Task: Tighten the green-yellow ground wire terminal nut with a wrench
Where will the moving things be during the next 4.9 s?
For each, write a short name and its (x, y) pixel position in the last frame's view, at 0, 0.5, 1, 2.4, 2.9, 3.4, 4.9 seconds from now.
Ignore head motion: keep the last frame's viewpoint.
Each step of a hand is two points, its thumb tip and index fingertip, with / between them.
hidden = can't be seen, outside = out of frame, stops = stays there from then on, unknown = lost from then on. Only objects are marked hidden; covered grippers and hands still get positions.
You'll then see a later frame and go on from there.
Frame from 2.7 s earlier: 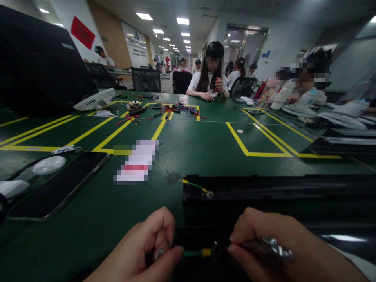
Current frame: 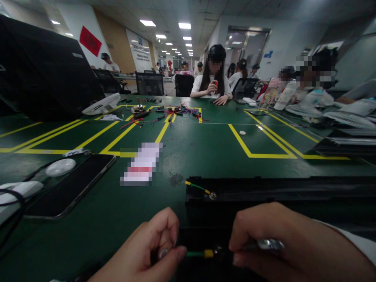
silver open-end wrench: (254, 247) (257, 250) (260, 253) (265, 225) (265, 252) (258, 256) (266, 253)

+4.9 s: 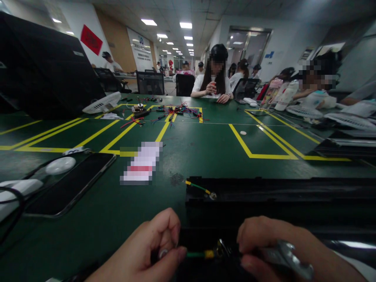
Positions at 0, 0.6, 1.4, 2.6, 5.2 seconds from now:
silver open-end wrench: (267, 255) (257, 250) (262, 260) (269, 264) hidden
right hand: (247, 254)/(241, 261) (240, 253)/(242, 272) (238, 268)/(248, 277) (243, 273)/(249, 278) unknown

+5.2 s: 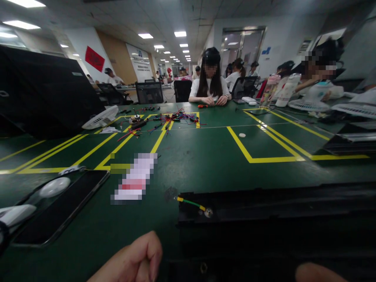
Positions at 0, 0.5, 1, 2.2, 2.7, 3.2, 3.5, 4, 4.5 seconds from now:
silver open-end wrench: hidden hidden (253, 194) (227, 210) (236, 208) (235, 198) (231, 187) (231, 184) (235, 198)

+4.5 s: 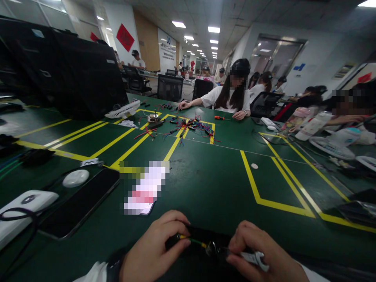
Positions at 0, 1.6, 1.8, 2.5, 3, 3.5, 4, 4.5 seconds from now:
silver open-end wrench: (241, 255) hidden (239, 253) (238, 257) (242, 272) (240, 260) (243, 252) (244, 272)
left hand: (186, 240)/(191, 242) (184, 247)/(189, 247) (183, 247)/(188, 248) (184, 249)/(188, 251) (184, 250)/(187, 252) (184, 251)/(187, 252) (183, 250)/(188, 251) (185, 247)/(188, 249)

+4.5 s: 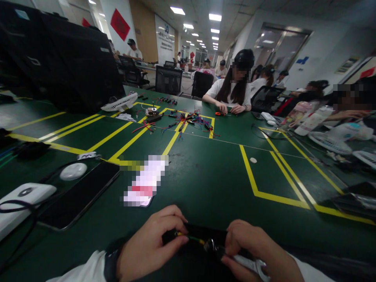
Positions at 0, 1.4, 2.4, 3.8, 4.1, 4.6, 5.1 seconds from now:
silver open-end wrench: (241, 260) (239, 249) (240, 254) (240, 251) (240, 244) (243, 262) (240, 249)
right hand: (233, 261)/(234, 263) (233, 255)/(228, 251) (234, 259)/(231, 255) (231, 257)/(229, 252) (231, 254)/(227, 250) (232, 265)/(235, 264) (230, 258)/(229, 255)

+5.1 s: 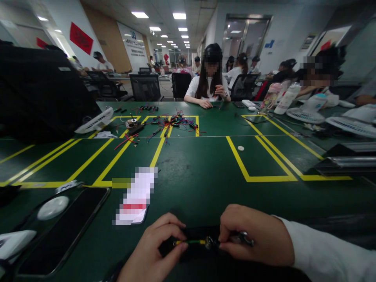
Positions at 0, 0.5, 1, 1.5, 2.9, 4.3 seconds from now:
silver open-end wrench: (234, 239) (237, 239) (238, 252) (233, 234) (234, 242) (236, 245)
left hand: (182, 242)/(186, 243) (182, 244)/(185, 245) (182, 244)/(186, 245) (182, 243)/(186, 245) (182, 244)/(185, 243) (180, 249)/(185, 247)
right hand: (226, 250)/(225, 248) (233, 247)/(230, 241) (231, 256)/(230, 253) (225, 249)/(224, 245) (228, 252)/(225, 246) (228, 251)/(229, 246)

